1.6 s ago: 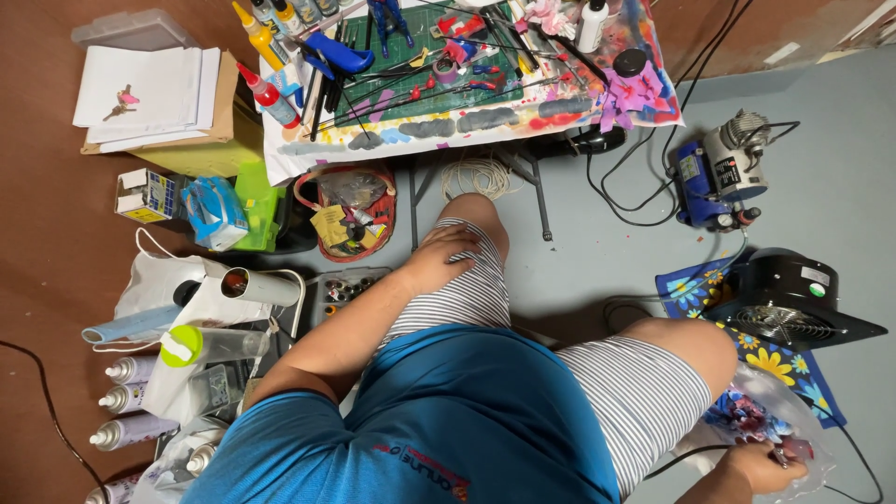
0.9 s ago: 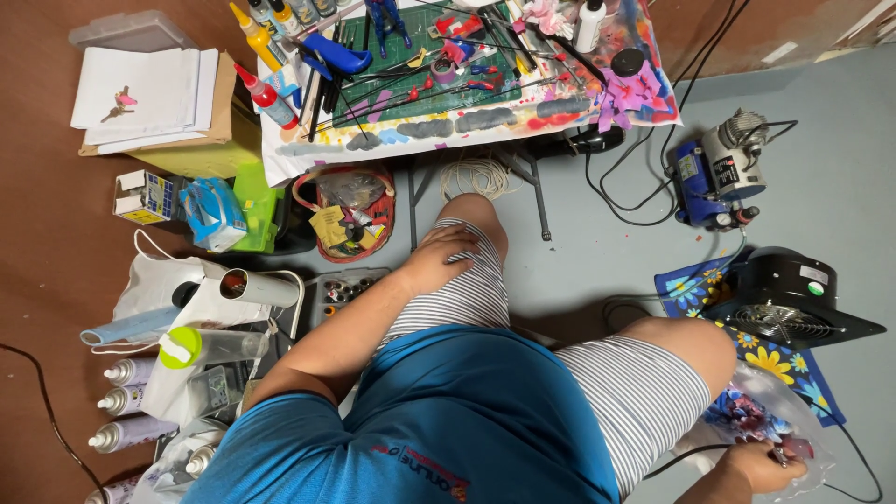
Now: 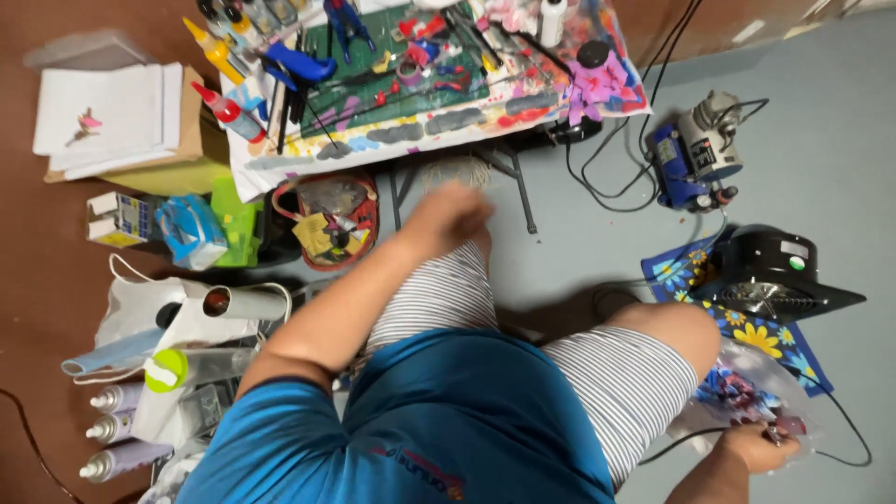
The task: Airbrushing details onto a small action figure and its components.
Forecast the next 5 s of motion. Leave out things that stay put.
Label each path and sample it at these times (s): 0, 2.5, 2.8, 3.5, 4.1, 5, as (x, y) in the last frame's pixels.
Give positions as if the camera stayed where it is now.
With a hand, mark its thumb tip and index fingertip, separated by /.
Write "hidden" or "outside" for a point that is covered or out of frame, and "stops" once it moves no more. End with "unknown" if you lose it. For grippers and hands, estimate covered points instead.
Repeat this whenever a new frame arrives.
airbrush with red paint cup: (773, 433) (742, 404) (742, 410) (827, 333) outside outside
right hand: (765, 427)/(776, 432) (734, 400)/(743, 405) (728, 418)/(738, 402) (810, 326)/(804, 332) outside outside

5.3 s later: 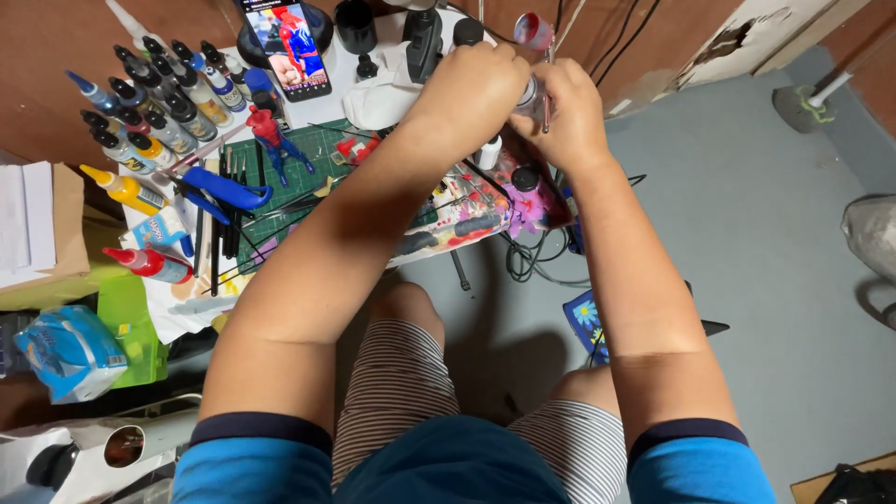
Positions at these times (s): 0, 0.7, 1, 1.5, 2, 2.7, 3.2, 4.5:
airbrush with red paint cup: (546, 67) (557, 58) (556, 60) (557, 56) (553, 58) (547, 44) (544, 52) (632, 224)
left hand: (495, 95)/(509, 81) (506, 103)/(514, 92) (508, 110)/(511, 94) (500, 95)/(510, 92) (494, 91)/(507, 85) (460, 56)/(471, 40) (454, 38)/(456, 39) (595, 168)/(614, 174)
right hand: (510, 112)/(528, 75) (520, 113)/(542, 70) (515, 112)/(541, 74) (514, 112)/(537, 71) (504, 112)/(533, 69) (496, 96)/(520, 58) (489, 99)/(514, 66) (618, 232)/(616, 239)

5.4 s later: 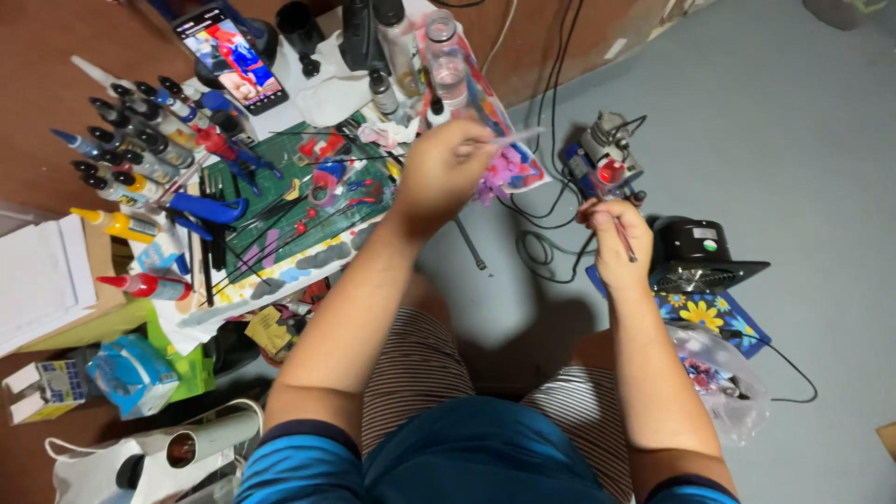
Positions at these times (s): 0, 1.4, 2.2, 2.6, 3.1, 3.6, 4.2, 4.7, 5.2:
airbrush with red paint cup: (610, 204) (615, 278) (640, 285) (616, 296) (636, 293) (655, 291) (594, 291) (548, 280) (543, 280)
paint-stained white tissue: (386, 134) (384, 102) (483, 298) (478, 291) (446, 263) (445, 263) (469, 272) (512, 255) (524, 260)
left hand: (495, 146)/(493, 136) (355, 107)/(352, 110) (483, 305)/(483, 298) (483, 305)/(477, 284) (440, 278)/(450, 265) (444, 262)/(443, 266) (465, 271)/(467, 267) (508, 259)/(511, 247) (519, 266)/(522, 257)
right hand: (595, 208)/(588, 214) (607, 286)/(597, 285) (633, 292)/(622, 296) (615, 303)/(606, 310) (629, 305)/(624, 312) (654, 302)/(647, 306) (580, 301)/(575, 297) (547, 288)/(551, 274) (541, 287)/(544, 275)

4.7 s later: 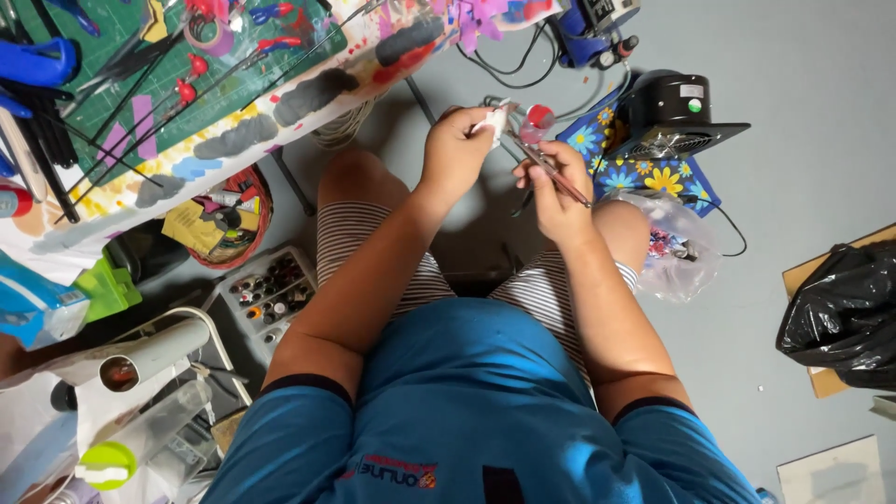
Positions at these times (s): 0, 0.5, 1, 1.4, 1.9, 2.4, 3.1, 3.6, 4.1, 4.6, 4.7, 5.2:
left hand: (486, 129)/(490, 112) (498, 137)/(501, 125) (495, 141)/(502, 128) stops
right hand: (537, 166)/(543, 147) (529, 164)/(533, 150) (520, 171)/(525, 158) (522, 170)/(527, 158) stops

